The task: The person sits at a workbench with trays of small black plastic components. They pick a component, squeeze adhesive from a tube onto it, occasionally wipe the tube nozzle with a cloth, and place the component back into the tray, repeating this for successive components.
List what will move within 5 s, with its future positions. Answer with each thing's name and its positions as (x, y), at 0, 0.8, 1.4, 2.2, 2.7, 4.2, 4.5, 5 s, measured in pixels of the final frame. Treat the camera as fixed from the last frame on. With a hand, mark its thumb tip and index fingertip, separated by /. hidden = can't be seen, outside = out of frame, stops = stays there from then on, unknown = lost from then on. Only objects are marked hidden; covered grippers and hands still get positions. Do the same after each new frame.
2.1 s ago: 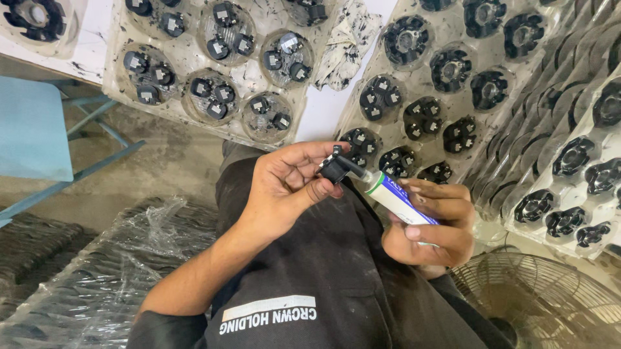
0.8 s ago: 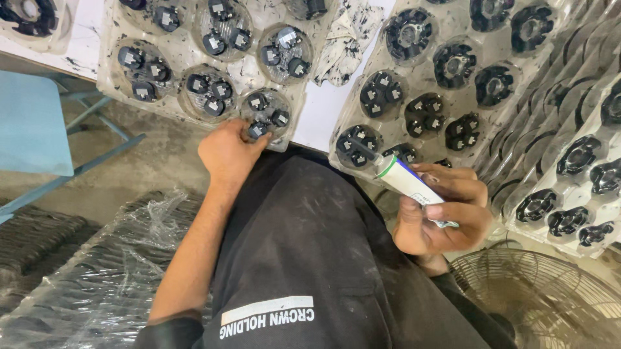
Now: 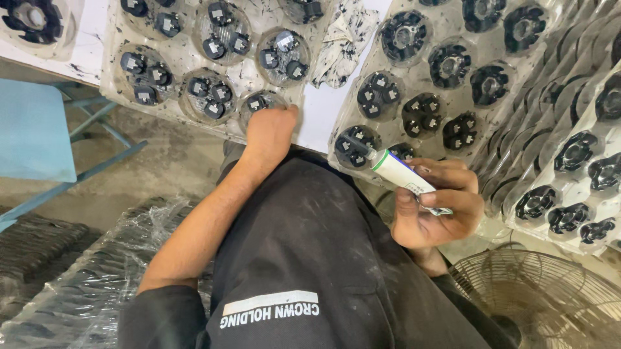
white and blue adhesive tube: (402, 175) (420, 183) (403, 200) (399, 205) (399, 202) (427, 179) (431, 174) (420, 181)
small black plastic component: hidden (307, 138) (328, 154) (331, 154) (330, 150) (306, 110) (284, 115) (283, 118)
left hand: (286, 122)/(289, 116) (316, 150)/(292, 107) (328, 163)/(327, 124) (336, 169)/(334, 126) (335, 171)/(333, 127) (308, 129)/(296, 94) (281, 128)/(278, 107) (282, 123)/(279, 110)
right hand: (400, 186)/(432, 192) (419, 204)/(455, 201) (404, 209)/(443, 216) (396, 219)/(430, 225) (393, 212)/(431, 222) (435, 192)/(469, 197) (442, 187)/(476, 191) (428, 193)/(460, 196)

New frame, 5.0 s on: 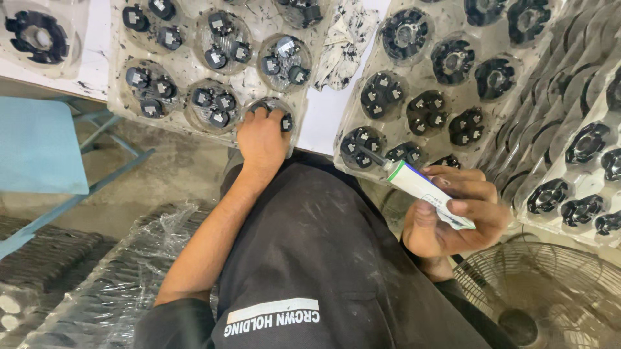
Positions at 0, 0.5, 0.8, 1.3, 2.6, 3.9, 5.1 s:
white and blue adhesive tube: (420, 187) (393, 189) (330, 193) (269, 194) (242, 192) (245, 207) (256, 200)
small black plastic component: (163, 13) (163, 13) hidden hidden (153, 116) (160, 132) (155, 133)
left hand: (284, 130)/(280, 117) (220, 33)/(209, 15) outside outside (195, 146)/(198, 107) (208, 165)/(217, 129) (190, 154)/(231, 140)
right hand: (429, 200)/(462, 201) (395, 197)/(430, 202) (331, 202)/(360, 210) (270, 201)/(295, 208) (235, 204)/(261, 216) (232, 238)/(260, 235) (250, 210)/(272, 227)

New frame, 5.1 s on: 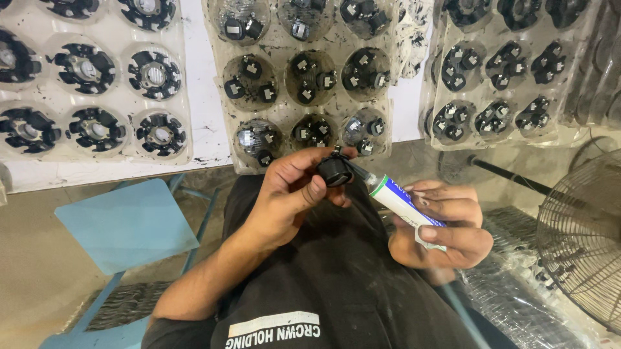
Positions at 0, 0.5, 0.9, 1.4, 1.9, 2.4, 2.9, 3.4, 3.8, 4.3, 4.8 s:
white and blue adhesive tube: (399, 203) (421, 194) (414, 190) (410, 182) (427, 172) (408, 185) (404, 189) (407, 190) (405, 192) (428, 181) (418, 185)
small black plastic component: (335, 171) (234, 6) outside outside stops
small black plastic component: (233, 29) (233, 29) (233, 29) (238, 24) (284, 80) (325, 132) (327, 130) (327, 131) (327, 130) (341, 139) (346, 146)
left hand: (321, 180)/(343, 152) (242, 26)/outside unknown
right hand: (396, 215)/(432, 224) (427, 207)/(461, 208) (415, 198)/(451, 201) (412, 191)/(449, 191) (428, 186)/(463, 181) (409, 199)/(452, 204) (402, 197)/(441, 211) (401, 203)/(444, 215) (410, 208)/(440, 217) (430, 197)/(470, 206) (440, 218)/(460, 209)

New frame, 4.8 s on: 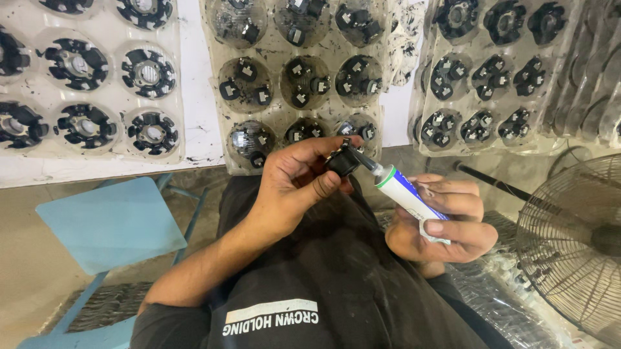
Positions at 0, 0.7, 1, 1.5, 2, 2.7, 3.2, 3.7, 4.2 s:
white and blue adhesive tube: (405, 195) (419, 176) (407, 176) (415, 173) (428, 174) (406, 198) (397, 198) stops
small black plastic component: (342, 162) (286, 78) (219, 21) hidden hidden (228, 19) stops
small black plastic component: (249, 32) (249, 32) (249, 32) (256, 32) (262, 14) (337, 156) (337, 152) (335, 148) (329, 145)
left hand: (334, 177)/(344, 141) (287, 99)/(276, 66) (224, 34)/(206, 13) (240, 43)/(248, 34) (256, 41)/(256, 10) (336, 163)/(334, 133) (328, 165)/(332, 127) (329, 162)/(331, 125) (329, 160)/(327, 122)
right hand: (424, 226)/(441, 218) (418, 186)/(455, 192) (406, 186)/(446, 191) (412, 181)/(452, 187) (441, 185)/(470, 183) (410, 210)/(443, 215) (399, 213)/(428, 217) (394, 203)/(424, 216) (395, 208)/(421, 218)

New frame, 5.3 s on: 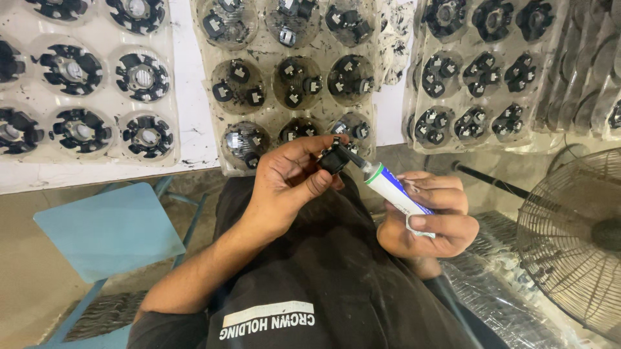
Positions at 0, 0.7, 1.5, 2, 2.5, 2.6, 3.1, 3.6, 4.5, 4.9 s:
white and blue adhesive tube: (393, 191) (397, 178) (399, 175) (401, 167) (407, 164) (407, 160) (397, 175) (390, 199) (384, 199) (378, 197)
small black plastic component: (334, 160) (319, 138) (242, 29) stops
small black plastic component: hidden hidden hidden hidden outside outside (299, 135) (312, 149) stops
left hand: (328, 175)/(334, 140) (308, 151)/(310, 123) (239, 43)/(245, 25) unknown
right hand: (398, 210)/(422, 213) (398, 185)/(433, 196) (395, 183)/(433, 186) (399, 176)/(435, 179) (410, 171)/(443, 172) (412, 171)/(444, 167) (401, 183)/(443, 186) (386, 210)/(424, 219) (377, 213)/(412, 221) (385, 224)/(412, 218)

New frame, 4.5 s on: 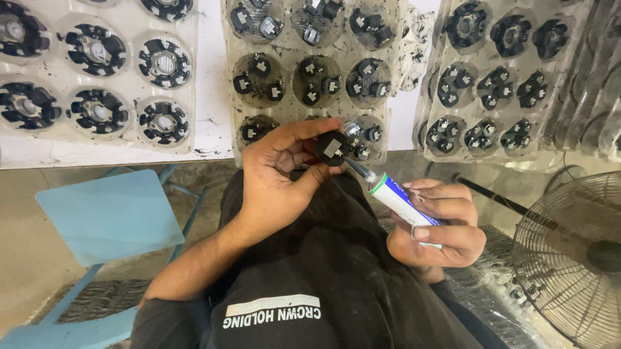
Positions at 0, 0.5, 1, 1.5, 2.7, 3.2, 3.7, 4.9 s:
white and blue adhesive tube: (398, 201) (392, 197) (408, 196) (410, 191) (413, 166) (410, 162) (434, 158) (399, 195)
small black plastic component: (332, 147) (332, 146) (354, 160) (351, 154) hidden hidden hidden hidden
small black plastic component: hidden hidden hidden hidden hidden hidden outside (331, 139)
left hand: (331, 164)/(334, 126) (338, 165)/(336, 124) (348, 176)/(356, 140) (343, 168)/(352, 137) unknown
right hand: (390, 213)/(424, 223) (398, 224)/(425, 220) (409, 212)/(436, 222) (417, 211)/(439, 217) (409, 172)/(445, 178) (407, 168)/(440, 176) (436, 171)/(462, 172) (393, 191)/(423, 219)

